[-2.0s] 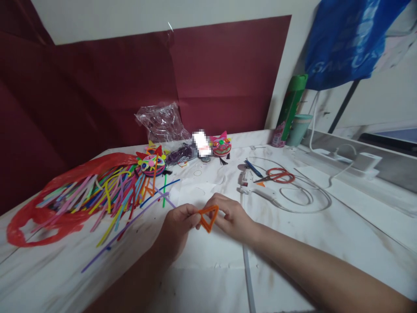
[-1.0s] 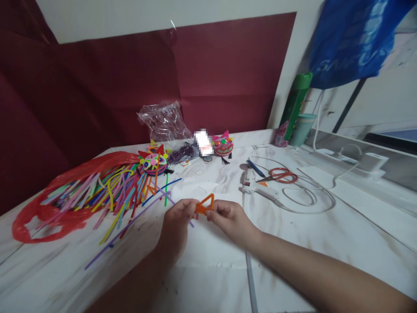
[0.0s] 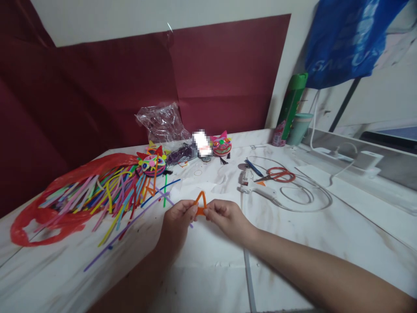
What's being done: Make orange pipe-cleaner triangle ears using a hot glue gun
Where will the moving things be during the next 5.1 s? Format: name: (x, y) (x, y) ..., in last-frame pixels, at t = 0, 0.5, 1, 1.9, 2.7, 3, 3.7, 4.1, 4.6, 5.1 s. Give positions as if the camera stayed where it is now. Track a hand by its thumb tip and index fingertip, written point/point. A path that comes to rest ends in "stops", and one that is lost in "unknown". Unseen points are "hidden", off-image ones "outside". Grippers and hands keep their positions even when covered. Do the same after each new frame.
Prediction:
orange pipe-cleaner triangle: (201, 205) (195, 203) (199, 204) (209, 213) (206, 216) (202, 211) (201, 208) (199, 206) (196, 203) (194, 202)
white hot glue gun: (246, 184) (246, 184) (246, 184) (246, 184) (246, 184) (246, 184) (247, 181) (253, 174) (235, 199) (232, 213)
left hand: (196, 206)/(197, 208) (194, 205)/(194, 211) (200, 210)/(200, 212) (192, 207)/(196, 201) (204, 214)/(201, 220) (197, 209)/(196, 212) (200, 208)/(200, 208) (196, 203)/(198, 208) stops
right hand: (204, 212)/(209, 220) (203, 215)/(201, 215) (207, 211)/(208, 219) (208, 203)/(215, 209) (206, 210)/(209, 215) (214, 195)/(211, 201) (256, 191)/(254, 190) (254, 182)/(252, 181) (240, 210)/(239, 212) (236, 215)/(233, 219)

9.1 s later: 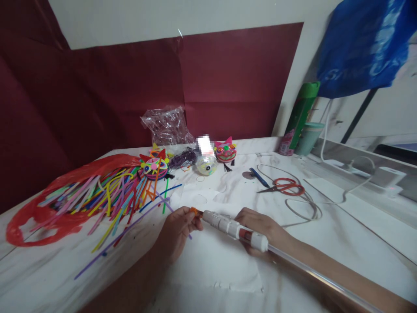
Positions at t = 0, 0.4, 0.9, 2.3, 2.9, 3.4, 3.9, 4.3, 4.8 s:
orange pipe-cleaner triangle: (195, 212) (195, 212) (194, 211) (194, 212) (197, 212) (196, 212) (198, 214) (198, 219) (205, 219)
white hot glue gun: (234, 230) (235, 230) (236, 229) (237, 231) (249, 203) (261, 181) (260, 188) stops
left hand: (195, 213)/(198, 216) (195, 213)/(198, 216) (194, 213)/(198, 216) (194, 213)/(198, 215) (194, 212)/(199, 215) (194, 211)/(196, 214) (197, 215)/(198, 215) (199, 220)/(199, 222) (197, 216)/(196, 223)
right hand: (239, 233)/(238, 237) (240, 232)/(238, 236) (240, 230)/(239, 236) (240, 234)/(238, 237) (251, 212)/(253, 216) (267, 188)/(268, 186) (238, 195)/(232, 197) (205, 220)/(207, 223) (207, 216)/(213, 219)

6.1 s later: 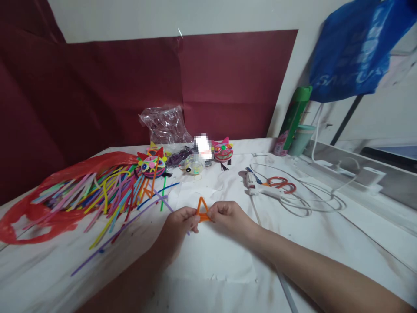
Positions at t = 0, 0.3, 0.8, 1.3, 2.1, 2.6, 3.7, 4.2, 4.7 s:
orange pipe-cleaner triangle: (203, 211) (200, 210) (196, 210) (194, 207) (187, 201) (194, 206) (201, 214) (206, 222) (205, 219)
white hot glue gun: (253, 186) (253, 186) (253, 186) (253, 183) (289, 171) stops
left hand: (197, 217)/(198, 218) (195, 214)/(195, 222) (194, 212)/(190, 222) (194, 209)/(190, 219) (189, 204)/(188, 212) (194, 210)/(191, 218) (196, 215)/(192, 226) (202, 222)/(197, 231) (200, 220)/(197, 229)
right hand: (208, 214)/(213, 222) (209, 212)/(210, 218) (205, 214)/(203, 213) (266, 193)/(265, 188) (301, 180)/(302, 182) (221, 197)/(220, 201) (205, 221)/(210, 227) (206, 210)/(208, 221) (209, 204)/(211, 219)

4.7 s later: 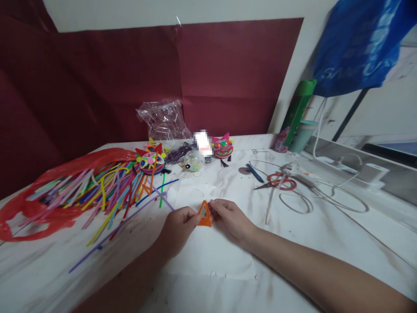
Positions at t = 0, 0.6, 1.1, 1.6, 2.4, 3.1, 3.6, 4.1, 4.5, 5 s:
orange pipe-cleaner triangle: (205, 216) (201, 208) (199, 206) (198, 206) (200, 210) (198, 214) (184, 259) (177, 250) (183, 252) (186, 203)
long orange pipe cleaner: hidden hidden hidden hidden hidden hidden hidden (124, 206) (106, 172) (173, 201)
left hand: (199, 217)/(196, 225) (196, 212)/(196, 216) (193, 210)/(193, 215) (193, 209)/(193, 213) (196, 215)/(195, 219) (184, 221)/(186, 219) (167, 257)/(185, 248) (157, 255)/(181, 246) (168, 254)/(182, 238) (184, 207)/(182, 208)
right hand: (209, 201)/(210, 215) (206, 208)/(209, 220) (207, 210)/(207, 218) (206, 215)/(208, 222) (204, 217)/(210, 225) (200, 203)/(204, 207) (158, 196)/(157, 201) (131, 196)/(129, 200) (119, 160)/(124, 159) (219, 158)/(206, 144)

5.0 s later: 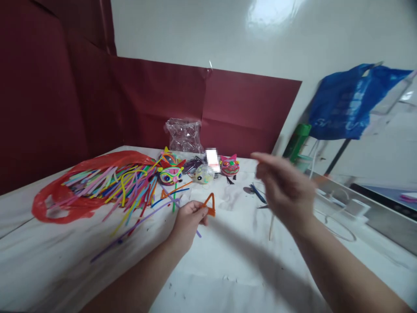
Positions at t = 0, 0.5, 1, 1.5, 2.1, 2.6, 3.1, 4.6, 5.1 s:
orange pipe-cleaner triangle: (209, 206) (219, 213) (218, 213) (219, 215) (219, 216) (220, 216) (218, 216) (208, 210) (202, 205)
long orange pipe cleaner: (203, 201) (267, 240) (266, 239) (274, 245) (271, 246) (272, 248) (272, 249) (258, 258) (247, 242)
left hand: (208, 209)/(205, 210) (217, 218)/(215, 218) (215, 213)/(214, 217) (215, 215)/(214, 217) (219, 216)/(218, 220) (218, 216)/(218, 219) (216, 213)/(216, 218) (208, 207)/(207, 211) (203, 203)/(201, 206)
right hand: (258, 170)/(252, 160) (224, 220)/(221, 225) (225, 221)/(222, 219) (223, 220)/(223, 227) (225, 224)/(223, 229) (225, 224)/(223, 230) (224, 224)/(221, 230) (294, 200)/(298, 203) unknown

